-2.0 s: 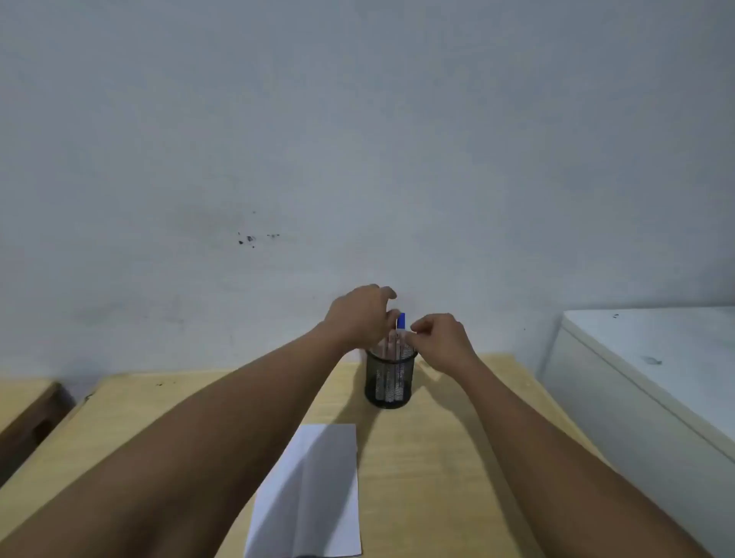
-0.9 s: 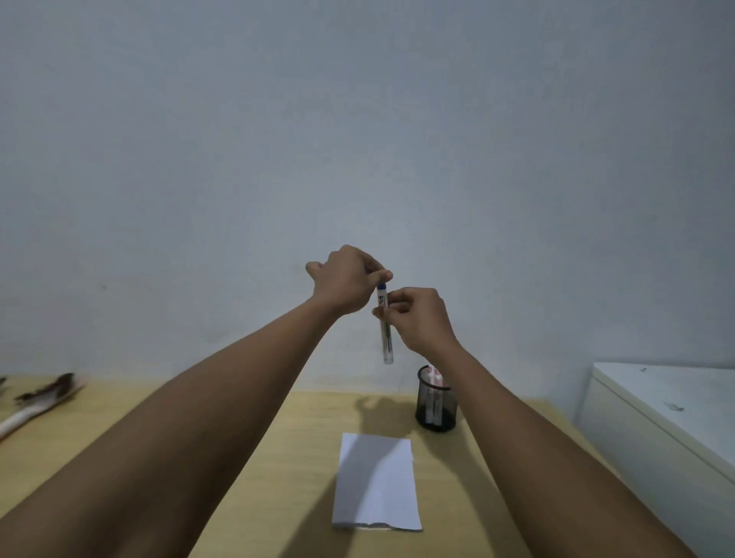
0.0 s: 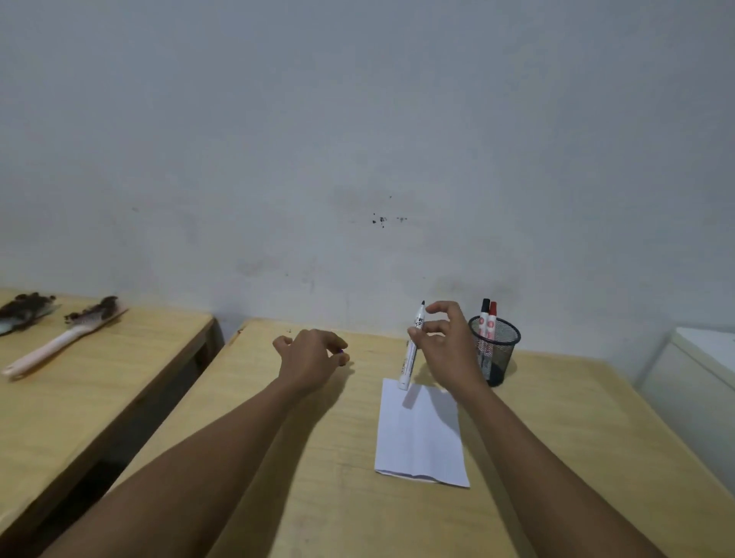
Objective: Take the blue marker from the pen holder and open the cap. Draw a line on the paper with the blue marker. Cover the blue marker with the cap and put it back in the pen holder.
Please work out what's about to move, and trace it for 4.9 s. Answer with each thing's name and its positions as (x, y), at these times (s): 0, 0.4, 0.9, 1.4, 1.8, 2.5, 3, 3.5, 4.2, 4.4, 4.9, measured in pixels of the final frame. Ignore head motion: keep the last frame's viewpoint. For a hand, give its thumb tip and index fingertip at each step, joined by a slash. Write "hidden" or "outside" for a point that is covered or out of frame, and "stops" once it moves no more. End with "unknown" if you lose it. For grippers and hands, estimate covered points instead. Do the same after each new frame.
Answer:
blue marker body: (412, 346) (409, 336) (419, 344) (418, 356) (414, 355) (411, 356) (428, 343) (455, 326) (536, 266) (552, 254) (513, 261)
blue marker cap: (368, 332) (343, 368) (342, 368) (342, 368) (342, 368) (342, 368) (342, 368) (374, 339) (443, 278) (459, 269) (464, 266)
left hand: (347, 348)/(346, 345) (353, 366)/(343, 341) (399, 430)/(391, 401) (387, 456)/(390, 392) (389, 469)/(389, 389) (386, 454)/(385, 394) (385, 455)/(386, 398) (354, 361)/(353, 361) (431, 279)/(434, 268) (452, 270)/(464, 267) (475, 266)/(472, 252)
right hand: (412, 327)/(424, 314) (416, 334)/(411, 312) (395, 354)/(398, 365) (391, 367)/(388, 373) (388, 367)/(389, 375) (385, 369)/(389, 383) (406, 346)/(400, 356) (426, 329)/(420, 338) (480, 264)/(468, 272) (487, 255)/(474, 266) (492, 272)/(509, 274)

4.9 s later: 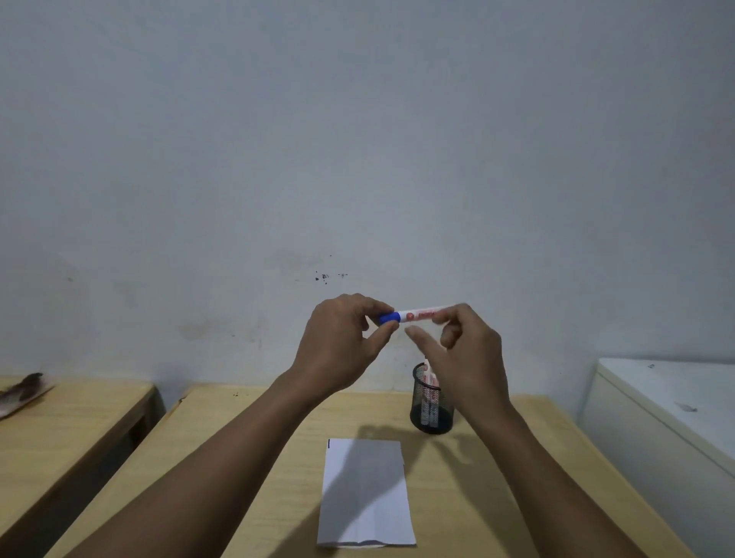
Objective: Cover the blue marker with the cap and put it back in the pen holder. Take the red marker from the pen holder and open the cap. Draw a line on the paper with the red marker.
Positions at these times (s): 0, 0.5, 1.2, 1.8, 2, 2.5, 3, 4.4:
blue marker body: (420, 314) (459, 338) (439, 380) stops
blue marker cap: (389, 319) (466, 312) (441, 354) stops
red marker body: (434, 399) (434, 399) (435, 381) (426, 284) (409, 302) (369, 331) (377, 393) (368, 415)
red marker cap: (438, 352) (438, 352) (438, 342) (380, 274) (358, 289) (302, 321) (295, 421) (293, 432)
left hand: (396, 319)/(393, 306) (434, 333)/(423, 318) (441, 342)/(439, 332) (385, 269)/(385, 271) (363, 287)/(363, 290) (303, 311)/(302, 310) (300, 417)/(297, 391) (331, 505)/(334, 453)
right hand: (412, 323)/(429, 324) (454, 325)/(468, 294) (455, 351)/(448, 335) (433, 290)/(429, 286) (389, 292)/(385, 292) (348, 336)/(346, 320) (355, 395)/(360, 390) (337, 423)/(338, 434)

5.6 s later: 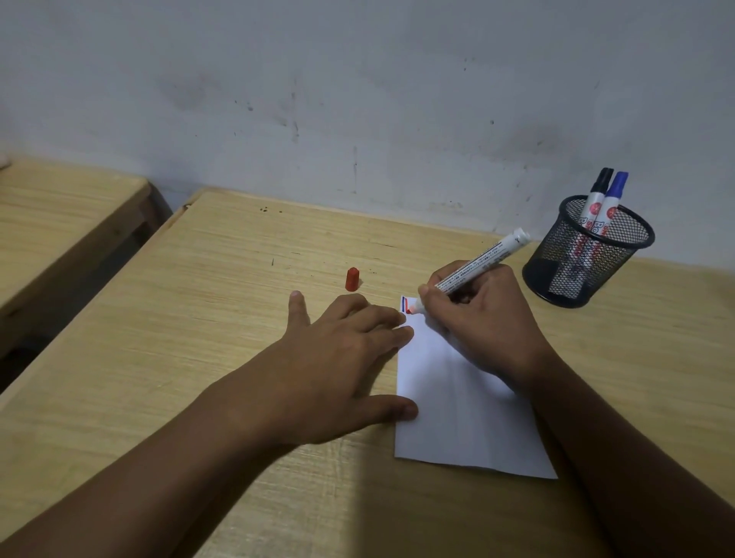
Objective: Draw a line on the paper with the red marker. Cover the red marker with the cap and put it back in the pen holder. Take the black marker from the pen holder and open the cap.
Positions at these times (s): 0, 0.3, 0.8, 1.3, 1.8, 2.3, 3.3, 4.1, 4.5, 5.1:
red marker body: (470, 272) (519, 248) (530, 248) outside outside outside (599, 234) stops
red marker cap: (353, 278) (353, 278) (348, 269) (532, 161) (673, 122) outside (615, 184) stops
black marker body: (580, 231) (580, 231) (580, 231) (580, 231) (580, 231) (580, 231) (586, 242) outside outside (555, 198)
black marker cap: (602, 181) (602, 181) (602, 181) (602, 181) (602, 181) (602, 181) (608, 180) outside outside (357, 245)
left hand: (418, 400)/(417, 320) (421, 404)/(415, 321) (369, 264)/(365, 269) (539, 179)/(537, 148) (716, 126)/(731, 97) outside (613, 188)/(620, 156) outside outside (362, 221)/(360, 216)
right hand: (420, 288)/(421, 299) (463, 246)/(456, 257) (486, 249)/(478, 264) outside/(683, 134) outside/(724, 151) outside (678, 178)/(662, 155) outside outside (493, 209)/(508, 183)

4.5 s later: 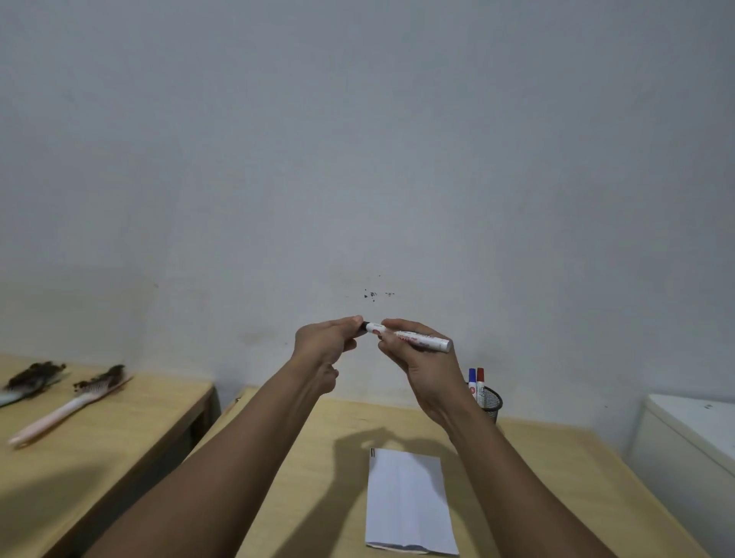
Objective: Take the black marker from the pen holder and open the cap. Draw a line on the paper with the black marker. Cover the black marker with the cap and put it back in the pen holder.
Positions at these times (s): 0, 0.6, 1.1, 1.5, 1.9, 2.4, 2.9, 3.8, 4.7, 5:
black marker body: (409, 337) (415, 386) (417, 410) (410, 424) (410, 426) (408, 425) (407, 426) (449, 393) (512, 331) (502, 325)
black marker cap: (363, 327) (341, 414) (336, 438) (336, 438) (336, 438) (336, 438) (336, 438) (328, 423) (431, 335) (442, 338)
left hand: (363, 321)/(365, 325) (343, 400)/(342, 398) (353, 442)/(345, 417) (383, 493)/(380, 469) (379, 510)/(378, 462) (378, 509)/(379, 463) (378, 510)/(378, 463) (343, 423)/(338, 427) (427, 341)/(431, 331) (439, 343)/(441, 333)
right hand: (385, 337)/(385, 324) (394, 392)/(399, 381) (392, 420)/(397, 409) (389, 430)/(394, 438) (386, 432)/(384, 439) (382, 432)/(384, 450) (382, 437)/(382, 447) (422, 392)/(420, 403) (474, 321)/(465, 334) (464, 317)/(456, 335)

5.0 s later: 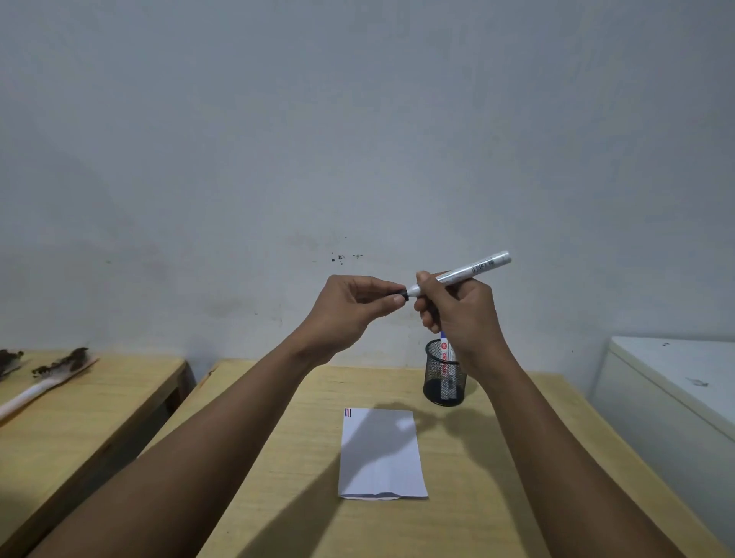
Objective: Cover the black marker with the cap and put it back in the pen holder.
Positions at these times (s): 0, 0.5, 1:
black marker body: (458, 275) (434, 291) (470, 303)
black marker cap: (403, 295) (405, 291) (480, 272)
left hand: (399, 299)/(402, 290) (412, 296)/(411, 284) (447, 344)/(432, 303)
right hand: (423, 271)/(415, 290) (432, 301)/(438, 286) (471, 293)/(474, 272)

